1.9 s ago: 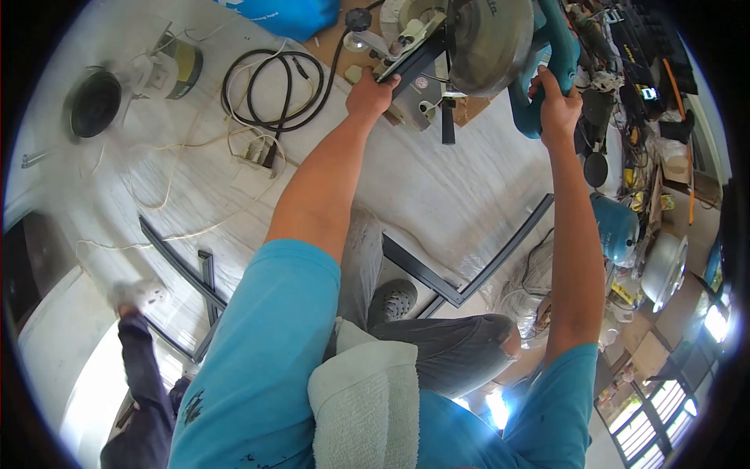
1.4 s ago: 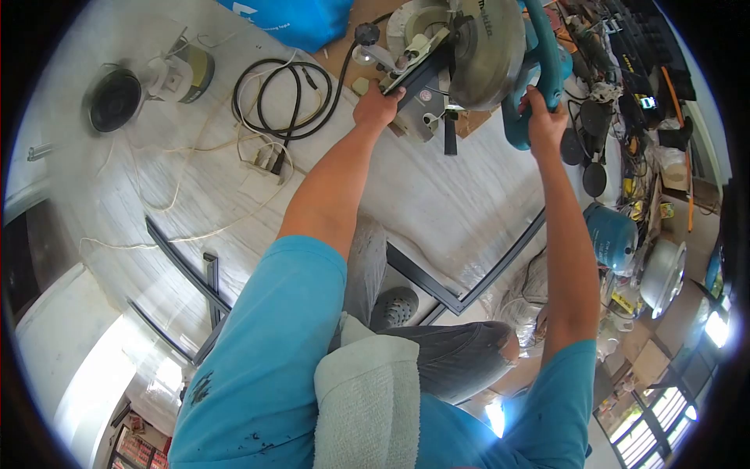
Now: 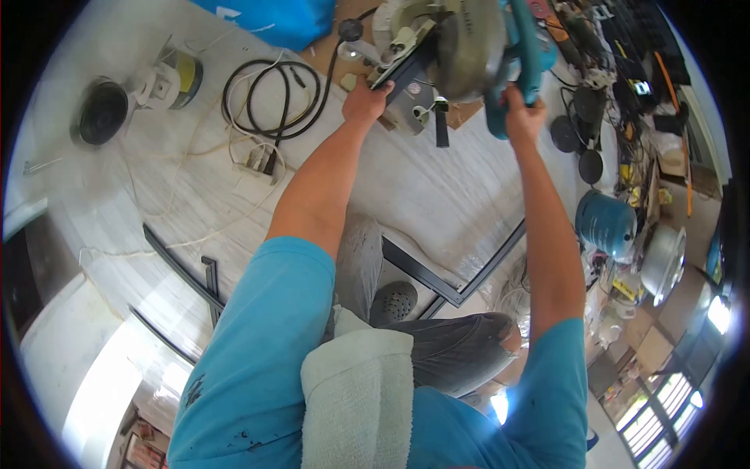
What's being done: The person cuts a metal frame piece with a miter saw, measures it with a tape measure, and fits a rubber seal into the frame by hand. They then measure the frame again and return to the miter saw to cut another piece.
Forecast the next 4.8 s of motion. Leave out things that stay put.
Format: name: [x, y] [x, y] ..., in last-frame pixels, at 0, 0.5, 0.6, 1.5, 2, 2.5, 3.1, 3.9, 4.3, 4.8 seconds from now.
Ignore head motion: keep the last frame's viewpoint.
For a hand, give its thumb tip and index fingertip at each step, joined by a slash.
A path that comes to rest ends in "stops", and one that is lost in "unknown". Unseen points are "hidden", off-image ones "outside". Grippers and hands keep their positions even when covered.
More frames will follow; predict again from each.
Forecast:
dark U-shaped metal frame: [418, 271] [389, 249] [390, 247] [487, 303] [592, 426] [550, 455] [541, 458] outside [542, 464] [554, 427]
teal tape measure with yellow blade: hidden hidden hidden [411, 354] [401, 350] outside outside outside outside outside
miter saw with teal handle: [469, 53] [468, 41] [471, 20] stops
left hand: [394, 83]/[365, 81] [394, 83]/[363, 77] [394, 83]/[362, 74] [690, 211]/[663, 188] [596, 435]/[608, 416] [562, 450]/[576, 446] [566, 466]/[572, 442] [554, 461]/[572, 463] [572, 421]/[617, 400] [596, 393]/[621, 383]
right hand: [508, 83]/[507, 89] [605, 70]/[595, 62] [560, 156]/[572, 150] [464, 342]/[468, 340] [391, 330]/[410, 338] outside/[481, 456] outside/[554, 453] outside/[497, 468] outside outside/[515, 462]

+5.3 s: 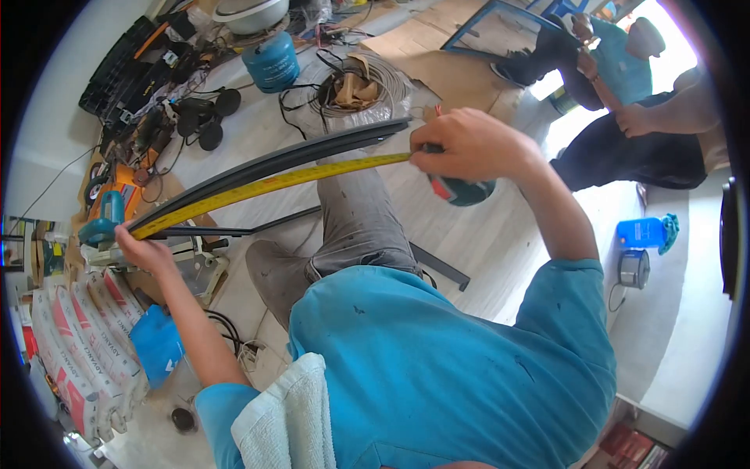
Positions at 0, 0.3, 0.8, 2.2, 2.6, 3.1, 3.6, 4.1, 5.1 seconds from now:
dark U-shaped metal frame: [275, 162] [261, 163] [260, 164] [260, 164] [258, 164] [258, 162] [266, 161] [261, 94] [233, 244]
teal tape measure with yellow blade: [463, 185] [478, 163] [481, 159] [486, 159] [486, 158] [489, 156] [478, 186] [474, 227] hidden
left hand: [118, 230]/[130, 222] [112, 226]/[124, 217] [112, 222]/[126, 216] [113, 216]/[125, 212] [115, 215]/[126, 213] [116, 215]/[124, 209] [112, 204]/[112, 189] [213, 134]/[193, 131] [130, 210]/[139, 209]
right hand: [419, 156]/[427, 153] [432, 135]/[438, 145] [433, 130]/[438, 148] [437, 137]/[446, 155] [437, 137]/[447, 155] [439, 138]/[450, 155] [430, 179]/[440, 196] [450, 226]/[437, 235] [392, 172]/[391, 171]

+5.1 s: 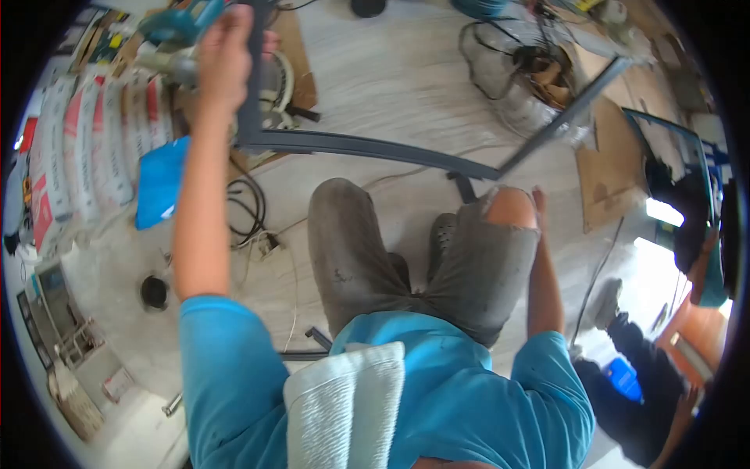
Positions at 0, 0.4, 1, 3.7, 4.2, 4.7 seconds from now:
dark U-shaped metal frame: [369, 149] [388, 187] [373, 203] hidden hidden [376, 196]
miter saw with teal handle: [193, 61] [193, 61] [193, 61] hidden hidden [191, 94]
left hand: [243, 10]/[256, 17] [266, 107]/[280, 122] [258, 144]/[250, 154] unknown
right hand: [539, 187]/[532, 180] [516, 129]/[509, 131] [464, 123]/[461, 126] unknown

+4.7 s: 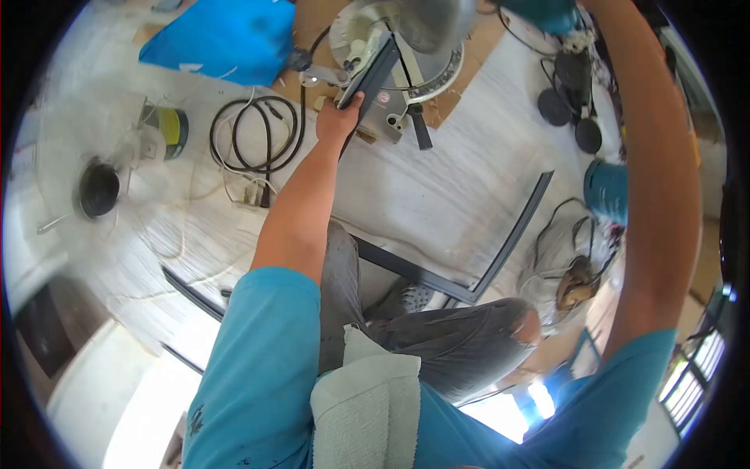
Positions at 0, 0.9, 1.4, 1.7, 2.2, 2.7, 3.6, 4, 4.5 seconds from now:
dark U-shaped metal frame: [404, 269] [414, 274] [416, 275] [417, 273] [417, 274] [416, 274] [396, 259] [396, 250] [444, 277]
miter saw with teal handle: [431, 26] [407, 50] [397, 51] [390, 57] [377, 63] [360, 68] [626, 438] stops
left hand: [361, 96]/[336, 103] [363, 95]/[336, 107] [364, 93]/[337, 106] [363, 94]/[338, 107] [363, 95]/[339, 108] [363, 93]/[339, 106] [364, 96]/[345, 102] [359, 92]/[351, 102] [407, 135]/[401, 147]

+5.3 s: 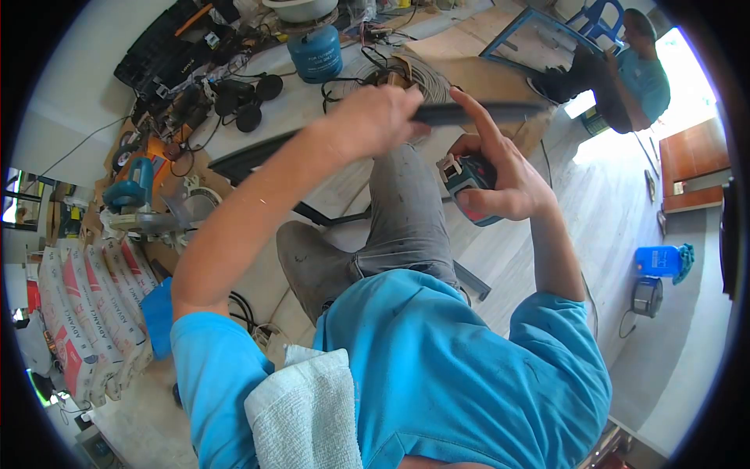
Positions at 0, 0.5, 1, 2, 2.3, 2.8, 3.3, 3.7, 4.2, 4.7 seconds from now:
dark U-shaped metal frame: [428, 115] [401, 137] [395, 121] [378, 99] [373, 111] [374, 109] [356, 99] [342, 118] [319, 135] [312, 144]
teal tape measure with yellow blade: [472, 188] [511, 177] [362, 197] [442, 160] [431, 152] [435, 151] [496, 127] [558, 163] [540, 164] [539, 178]
left hand: [423, 126]/[408, 106] [282, 147]/[237, 106] [283, 162]/[271, 157] [323, 200]/[302, 144] [328, 183]/[314, 144] [325, 168]/[316, 142] [250, 141]/[252, 130] [171, 171]/[182, 153] [159, 182]/[173, 163] [155, 182]/[170, 162]
right hand: [469, 196]/[453, 98] [505, 172]/[501, 117] [351, 207]/[353, 174] [398, 146]/[412, 144] [383, 140]/[400, 137] [389, 136]/[402, 135] [454, 97]/[466, 100] [523, 129]/[533, 138] [503, 139]/[508, 143] [504, 153]/[488, 146]

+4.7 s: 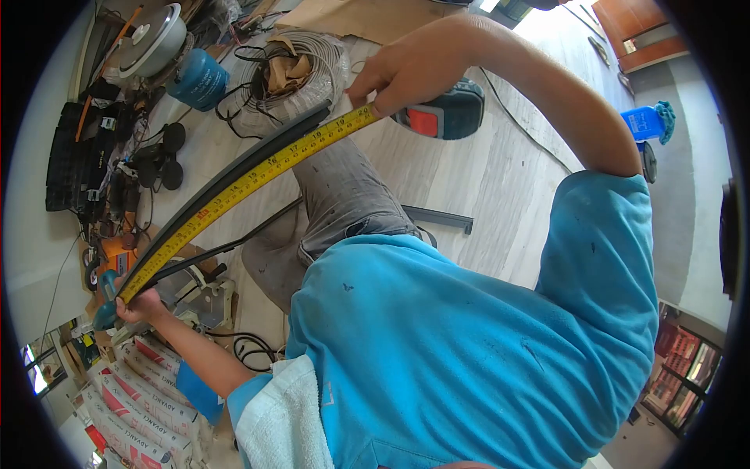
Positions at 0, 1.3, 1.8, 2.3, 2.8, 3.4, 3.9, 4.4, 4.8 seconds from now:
dark U-shaped metal frame: [223, 179] [211, 206] [201, 196] [146, 235] [124, 262] [122, 220] [253, 202] [250, 184] [190, 147]
teal tape measure with yellow blade: [443, 115] [435, 147] [424, 131] [402, 129] [372, 222] [366, 225] [370, 233] [370, 230] [370, 226]
left hand: [118, 301]/[119, 276] [109, 296]/[112, 279] [96, 293]/[88, 294] [298, 134]/[283, 138] [290, 133]/[272, 130] [290, 114]/[278, 121] [287, 120]/[286, 131] [301, 110]/[288, 119] [285, 106]/[289, 105]
right hand: [378, 111]/[362, 107] [365, 145]/[311, 144] [367, 132]/[309, 131] [353, 133]/[315, 138] [338, 235]/[332, 242] [333, 243]/[331, 253] [337, 246]/[337, 259] stops

